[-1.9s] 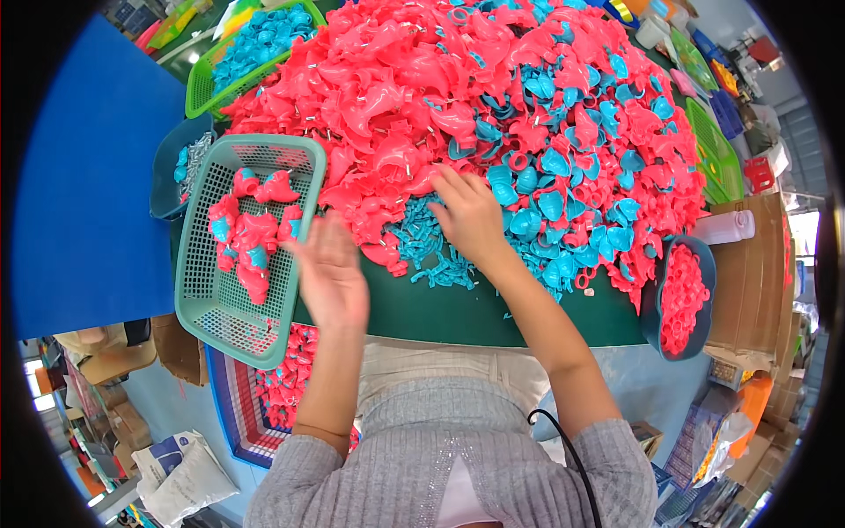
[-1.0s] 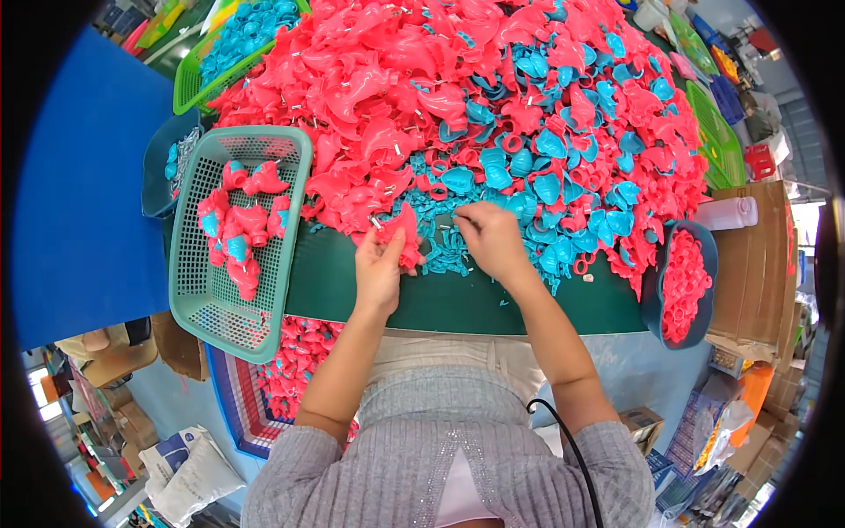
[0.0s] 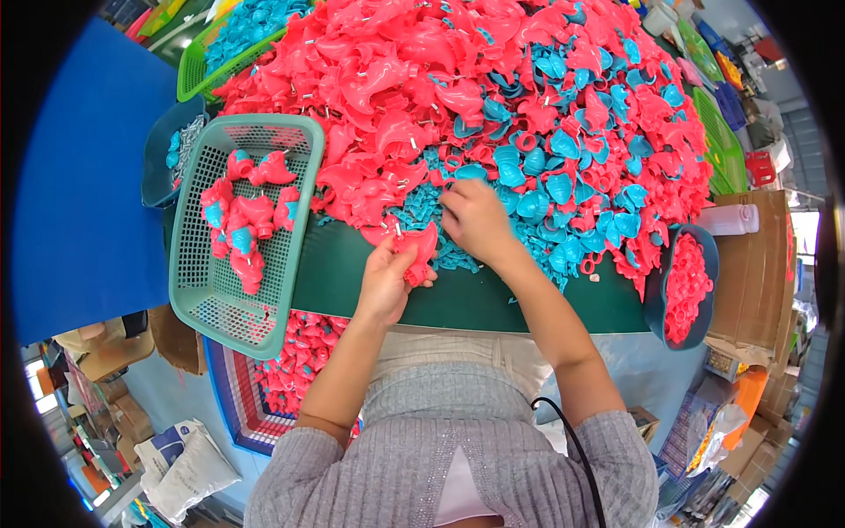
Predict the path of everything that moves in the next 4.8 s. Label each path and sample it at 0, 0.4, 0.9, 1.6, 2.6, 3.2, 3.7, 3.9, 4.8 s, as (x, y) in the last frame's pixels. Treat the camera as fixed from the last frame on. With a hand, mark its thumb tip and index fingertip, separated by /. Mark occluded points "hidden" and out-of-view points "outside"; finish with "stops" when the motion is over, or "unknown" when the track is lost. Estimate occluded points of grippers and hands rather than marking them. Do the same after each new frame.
pink toy body half with metal pin: (416, 251) (443, 255) (454, 265) (438, 246) (454, 233) (448, 224) (451, 210) stops
blue plastic wing: hidden hidden hidden hidden (446, 243) (476, 212) (480, 212) (484, 217) (443, 228)
left hand: (413, 244)/(420, 237) (442, 243)/(446, 238) (459, 250)/(465, 247) (434, 239)/(439, 230) (411, 221)/(452, 213) (413, 209)/(451, 194) (415, 205)/(440, 182) (416, 207)/(444, 184) (403, 204)/(445, 182)
right hand: (449, 214)/(444, 203) (470, 231)/(464, 220) (469, 250)/(465, 238) (473, 203)/(473, 188) (457, 259)/(463, 251) (474, 243)/(474, 233) (477, 231)/(484, 226) (477, 236)/(488, 230) (459, 244)/(460, 236)

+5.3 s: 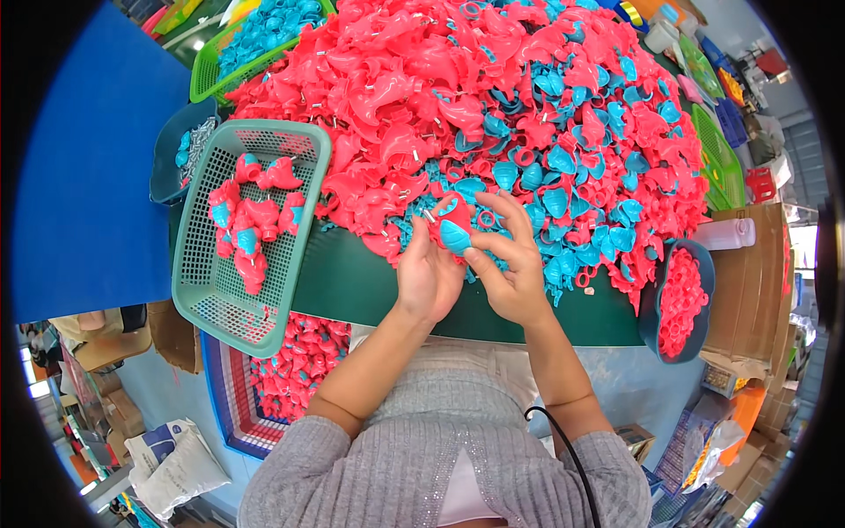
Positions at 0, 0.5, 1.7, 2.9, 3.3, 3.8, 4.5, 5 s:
pink toy body half with metal pin: (452, 220) (461, 225) (472, 232) (424, 244) (430, 251) (440, 252) (451, 244) (449, 236)
blue plastic wing: (454, 238) (456, 241) (461, 248) (409, 252) (415, 259) (423, 260) (441, 245) (435, 250)
pink toy body cover half: hidden hidden hidden hidden hidden (592, 122) (469, 240) (478, 264)
pink toy body half: hidden hidden hidden hidden (529, 184) (511, 184) stops
left hand: (410, 216)/(452, 198) (418, 218)/(461, 202) (431, 220)/(476, 208) (387, 227)/(429, 222) (398, 231)/(435, 228) (405, 232)/(438, 229) (424, 208)/(452, 203) (413, 213)/(453, 207)
right hand: (469, 255)/(466, 245) (472, 258)/(472, 249) (480, 263)/(478, 259) (568, 181)/(580, 174) (528, 178)/(536, 170) (564, 144)/(571, 128) (479, 281)/(476, 271) (476, 295)/(477, 238)

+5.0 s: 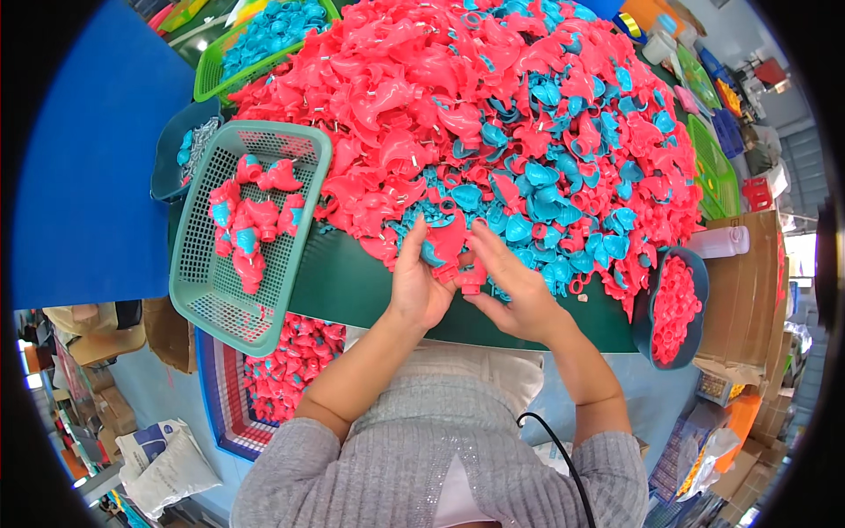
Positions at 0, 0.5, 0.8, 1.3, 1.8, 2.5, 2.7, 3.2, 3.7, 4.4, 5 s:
pink toy body half with metal pin: (445, 240) (452, 270) (453, 277) (450, 260) (449, 270) (412, 233) (415, 219) (422, 215) (429, 235) (395, 248) (265, 195)
blue plastic wing: (430, 253) (441, 264) (447, 274) (439, 265) (435, 272) hidden hidden hidden hidden hidden hidden
pink toy body cover half: (473, 268) (463, 278) (461, 281) (457, 260) (456, 269) (416, 229) (418, 215) (424, 211) (433, 233) (399, 247) (264, 208)
small pink ring: (480, 224) (480, 224) (480, 224) hidden hidden (458, 209) (438, 216) (443, 243) (445, 263) (413, 276) (268, 232)
left hand: (410, 217)/(449, 212) (403, 224)/(458, 230) (418, 239)/(456, 237) (451, 250)/(457, 237) (455, 268)/(455, 246) (393, 223)/(414, 211) (387, 213)/(414, 198) (392, 211)/(428, 202) (406, 232)/(422, 214) (383, 246)/(385, 227) (358, 237)/(374, 221)
right hand: (470, 298)/(472, 242) (473, 293)/(451, 253) (467, 307)/(450, 241) (463, 302)/(454, 233) (469, 240)/(456, 238) (448, 214)/(449, 202) (447, 230)/(443, 207) (443, 258)/(453, 234) (471, 249)/(476, 223) (466, 242)/(464, 229) (487, 191)/(497, 178)

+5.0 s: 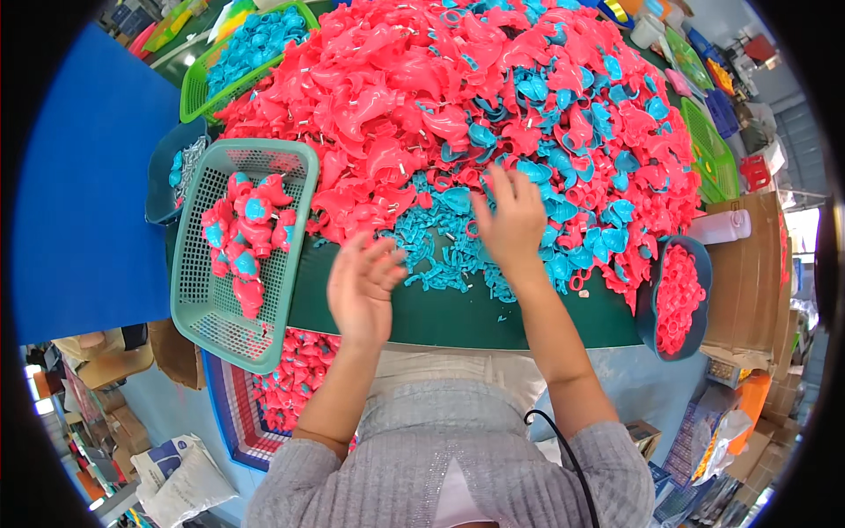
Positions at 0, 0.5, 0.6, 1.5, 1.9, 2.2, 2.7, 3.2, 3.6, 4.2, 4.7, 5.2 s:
pink toy body half: (495, 185) (448, 252) (428, 268) (406, 264) (408, 260) (436, 261) (461, 280) (461, 286) (449, 293) (415, 274) (419, 265) (426, 247)
blue plastic wing: (456, 199) (456, 199) (456, 199) (456, 199) (456, 199) (456, 199) (456, 199) (456, 199) (456, 199) (461, 195) (485, 184) (490, 202)
left hand: (350, 250)/(366, 232) (436, 247)/(443, 231) (425, 254)/(430, 245) (403, 253)/(409, 245) (408, 248)/(414, 239) (437, 246)/(446, 235) (459, 262)/(461, 258) (465, 271)/(459, 261) (452, 284)/(446, 273) (417, 268)/(420, 254) (423, 258)/(423, 243) (441, 243)/(428, 225)
right hand: (479, 192)/(489, 179) (466, 233)/(463, 223) (463, 230)/(466, 220) (447, 232)/(449, 226) (444, 214)/(447, 209) (454, 243)/(449, 234) (476, 262)/(475, 250) (477, 273)/(478, 263) (462, 281)/(459, 272) (457, 208)/(468, 199) (501, 177)/(486, 178) (471, 211)/(487, 200)

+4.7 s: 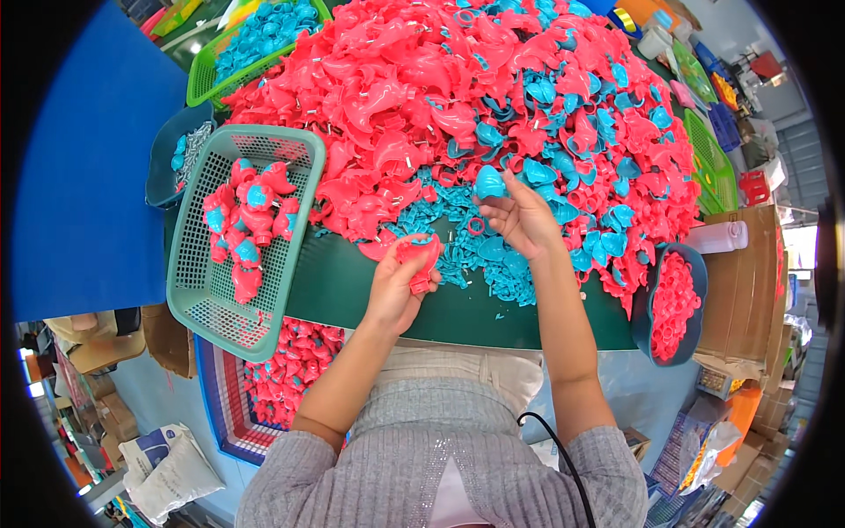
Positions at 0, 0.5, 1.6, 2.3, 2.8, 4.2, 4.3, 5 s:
pink toy body half: (421, 260) (428, 242) (443, 244) (456, 242) (456, 244) (415, 261) (410, 260) (445, 290)
blue plastic wing: (490, 183) (493, 201) (456, 256) (449, 251) (447, 258) (397, 257) (393, 266) (428, 282)
left hand: (425, 253)/(425, 239) (444, 239)/(431, 221) (399, 223)/(450, 214) (411, 225)/(459, 215) (413, 229)/(463, 219) (406, 253)/(418, 244) (396, 249)/(412, 242) (452, 283)/(449, 273)
right hand: (506, 177)/(491, 177) (474, 210)/(491, 200) (465, 275)/(463, 262) (460, 267)/(462, 260) (460, 274)/(462, 270) (433, 208)/(436, 194) (443, 207)/(447, 191) (461, 242)/(466, 233)

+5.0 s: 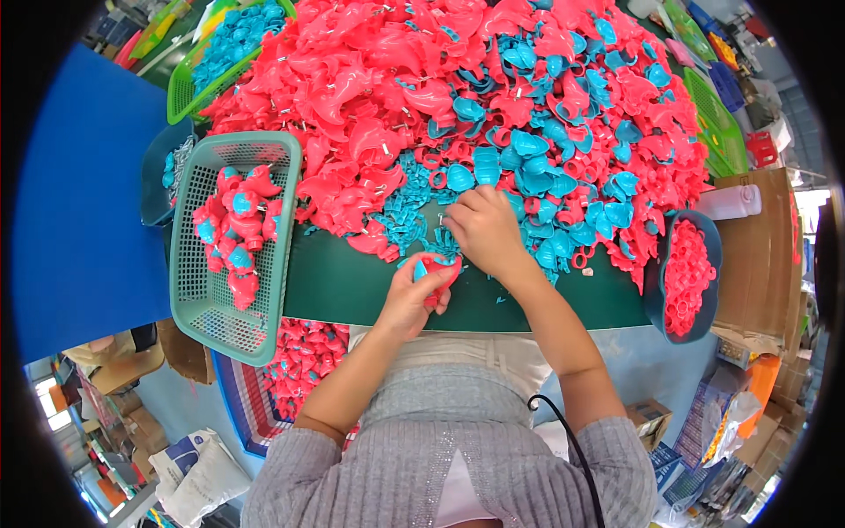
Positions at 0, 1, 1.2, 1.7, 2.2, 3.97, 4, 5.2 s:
pink toy body half: (438, 277) (438, 251) (452, 256) (457, 262) (461, 269) (430, 272) stops
blue plastic wing: (420, 271) (419, 250) (431, 257) (437, 262) (438, 268) (413, 282) stops
pink toy body half: hidden hidden hidden hidden hidden (541, 125) (536, 130) (445, 179)
left hand: (445, 269)/(441, 259) (452, 258)/(444, 237) (464, 271)/(456, 245) (472, 276)/(462, 247) (470, 278)/(465, 252) (410, 249)/(434, 250) stops
right hand: (452, 225)/(456, 215) (450, 220)/(443, 210) (456, 242)/(451, 235) (456, 249)/(463, 243) (447, 248)/(452, 243) (552, 141)/(554, 108) (542, 143)/(548, 114) (508, 128)/(528, 123)

